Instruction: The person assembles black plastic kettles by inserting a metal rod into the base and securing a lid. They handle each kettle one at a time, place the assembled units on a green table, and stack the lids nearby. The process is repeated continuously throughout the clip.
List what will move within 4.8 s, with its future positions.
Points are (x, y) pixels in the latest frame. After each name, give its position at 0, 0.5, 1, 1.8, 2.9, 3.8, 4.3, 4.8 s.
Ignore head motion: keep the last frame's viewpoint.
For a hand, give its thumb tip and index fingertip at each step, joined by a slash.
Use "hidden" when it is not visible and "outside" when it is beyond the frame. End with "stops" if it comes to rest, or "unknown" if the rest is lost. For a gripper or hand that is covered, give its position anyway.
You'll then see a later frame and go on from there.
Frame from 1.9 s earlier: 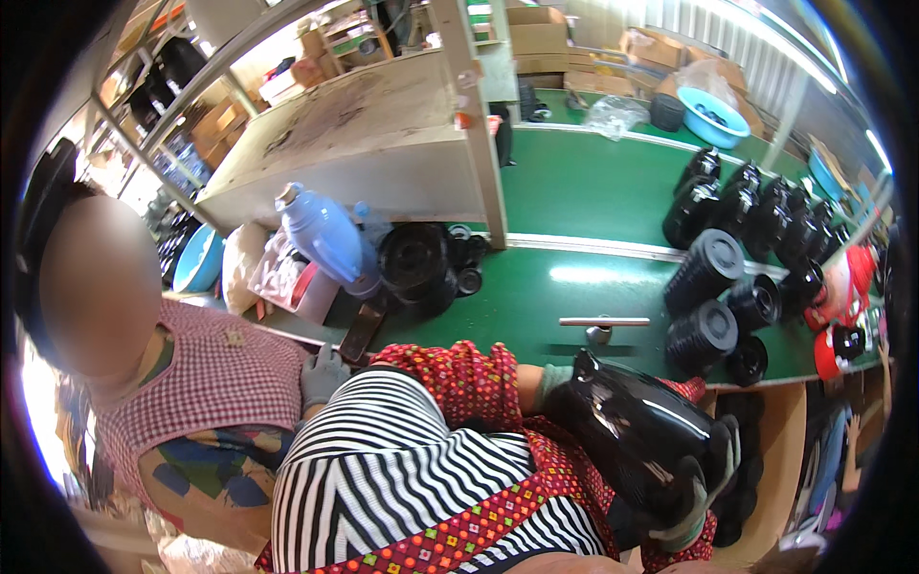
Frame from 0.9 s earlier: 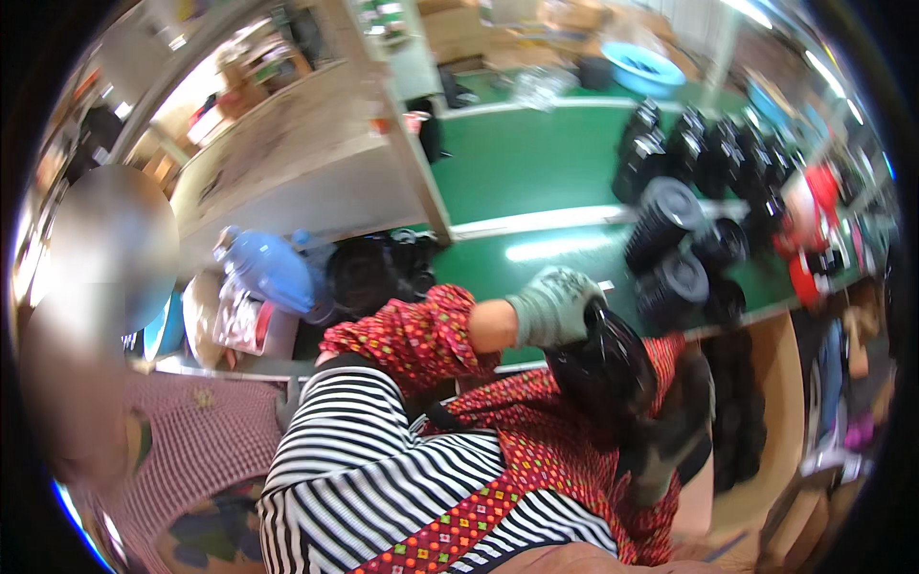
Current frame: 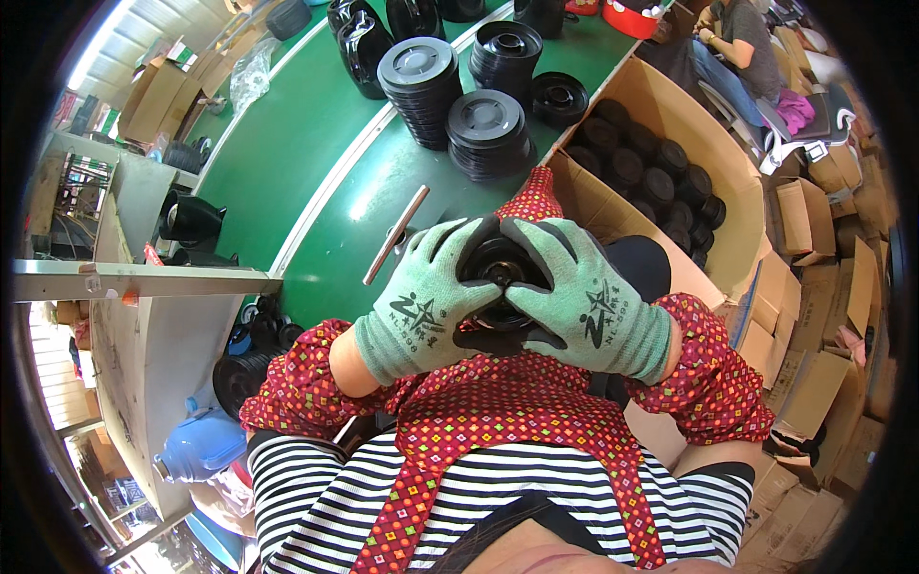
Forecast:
glossy black plastic kettle: (503, 283) (571, 294) (640, 302) (609, 315) (640, 248) (636, 266) (634, 276) (641, 267)
metal T-handle socket wrench: (398, 235) (398, 235) (398, 235) (461, 197) (660, 241) (648, 237) (641, 235) (670, 215)
left hand: (494, 349)/(504, 286) (557, 362)/(547, 301) (428, 297)/(376, 246) (367, 233)/(375, 204) (695, 338)/(700, 309) (681, 318)/(688, 238) (604, 283)/(625, 216) (598, 241)/(620, 216)
right hand: (527, 340)/(509, 294) (570, 282)/(576, 237) (660, 243)/(662, 230) (630, 285)/(623, 260) (624, 226)/(607, 241) (614, 272)/(606, 231) (606, 277)/(613, 236) (626, 264)/(651, 219)

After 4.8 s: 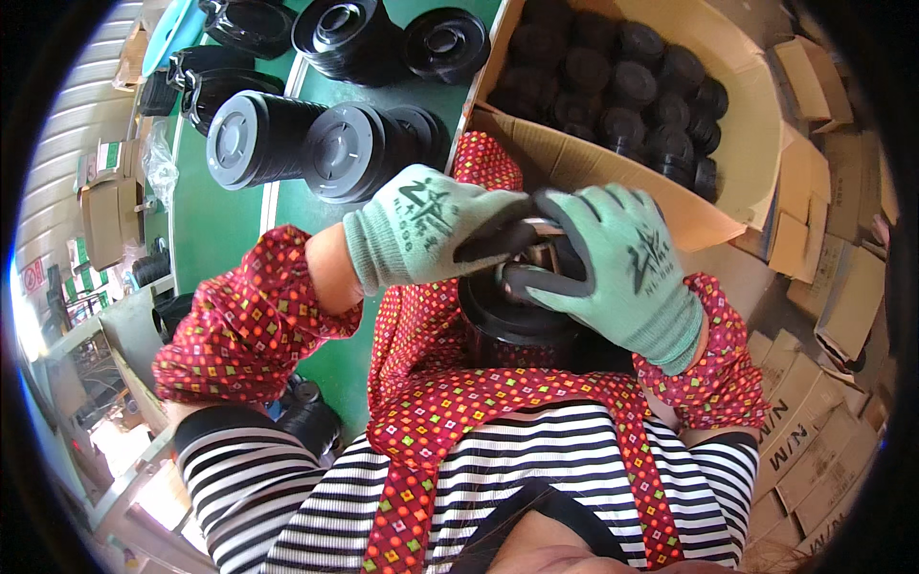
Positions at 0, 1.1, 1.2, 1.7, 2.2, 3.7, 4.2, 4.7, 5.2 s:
glossy black plastic kettle: (520, 316) (294, 303) (274, 292) (194, 149) (207, 124) stops
glossy black plastic kettle: (172, 314) (172, 314) (172, 314) (172, 314) (173, 327) (403, 353) (352, 324) (369, 351) (423, 372)
metal T-handle socket wrench: (537, 241) (346, 295) stops
round black plastic base lid: (342, 152) (342, 152) (342, 152) (342, 152) (342, 152) (342, 152) (367, 138) (399, 354) (483, 444)
left hand: (491, 246)/(516, 196) (298, 370)/(314, 346) (259, 344)/(284, 328) (207, 146)/(220, 154) (180, 279)/(167, 312) (399, 357)/(363, 278) (363, 330)/(358, 287) (381, 336)/(409, 295) (428, 324)/(457, 291)
right hand: (525, 282)/(548, 203) (376, 230)/(362, 244) (368, 238)/(366, 243) (403, 293)/(386, 274) (398, 283)/(390, 269) (490, 341)/(444, 316) (376, 171)/(347, 105) (420, 396)/(396, 256) (507, 451)/(470, 421)

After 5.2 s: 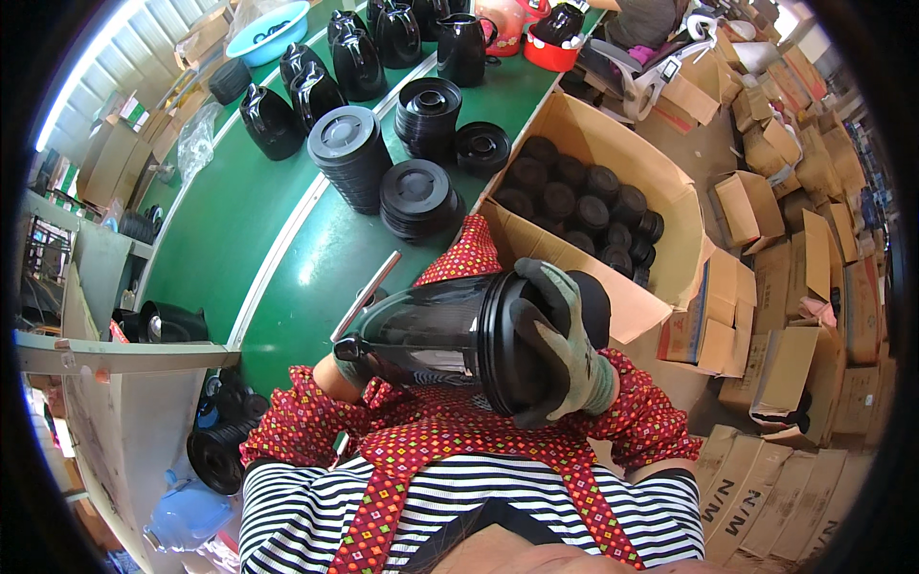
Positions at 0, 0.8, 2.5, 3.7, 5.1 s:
glossy black plastic kettle: (438, 337) (472, 328) (467, 350) (475, 304) (511, 364)
round black plastic base lid: (517, 344) (573, 331) (556, 371) hidden (521, 320)
left hand: (428, 328)/(455, 311) (435, 339)/(437, 295) (440, 319)/(470, 301) (436, 349)/(481, 283) (356, 320)/(354, 278)
right hand: (507, 416)/(516, 310) (522, 390)/(556, 278) (528, 442)/(537, 333) (505, 357)/(490, 290) (509, 318)/(523, 297)

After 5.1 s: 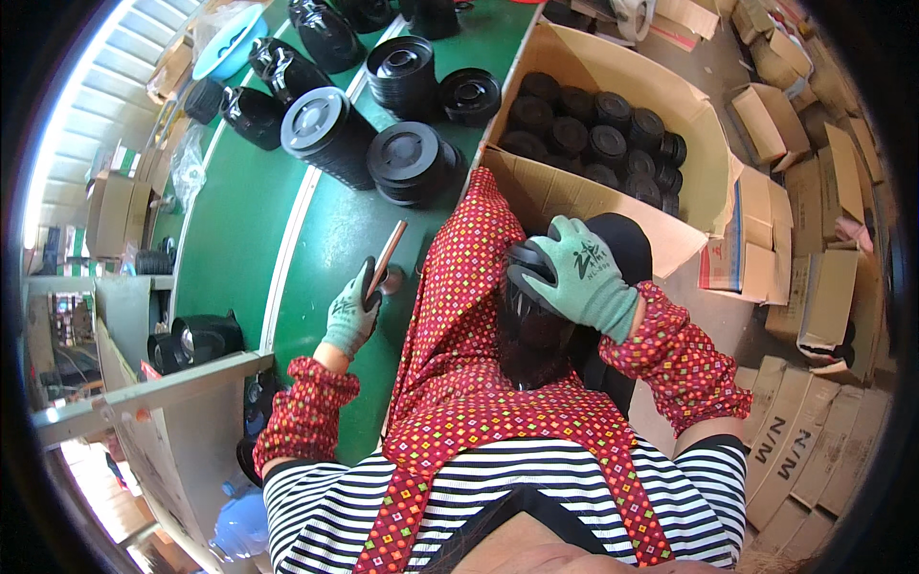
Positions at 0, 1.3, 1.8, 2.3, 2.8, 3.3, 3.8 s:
glossy black plastic kettle: (536, 323) (504, 256) (506, 264) (561, 284) (525, 290) (527, 282) (536, 302)
metal T-handle socket wrench: (385, 267) (530, 224) (534, 235) (521, 223) (528, 255) (530, 234) (383, 289)
round black plastic base lid: (540, 273) (505, 252) (506, 259) (513, 270) (521, 281) (520, 259) (529, 249)
left hand: (377, 298)/(367, 256) (631, 298)/(630, 259) (594, 358)/(609, 314) (553, 211)/(540, 150) (501, 272)/(518, 227) (503, 228)/(521, 198) (376, 312)/(361, 285)
right hand: (526, 272)/(539, 247) (512, 222)/(482, 206) (525, 234)/(509, 212) (549, 258)/(538, 212) (534, 273)/(538, 214) (537, 251)/(547, 183) (556, 291)/(561, 238)

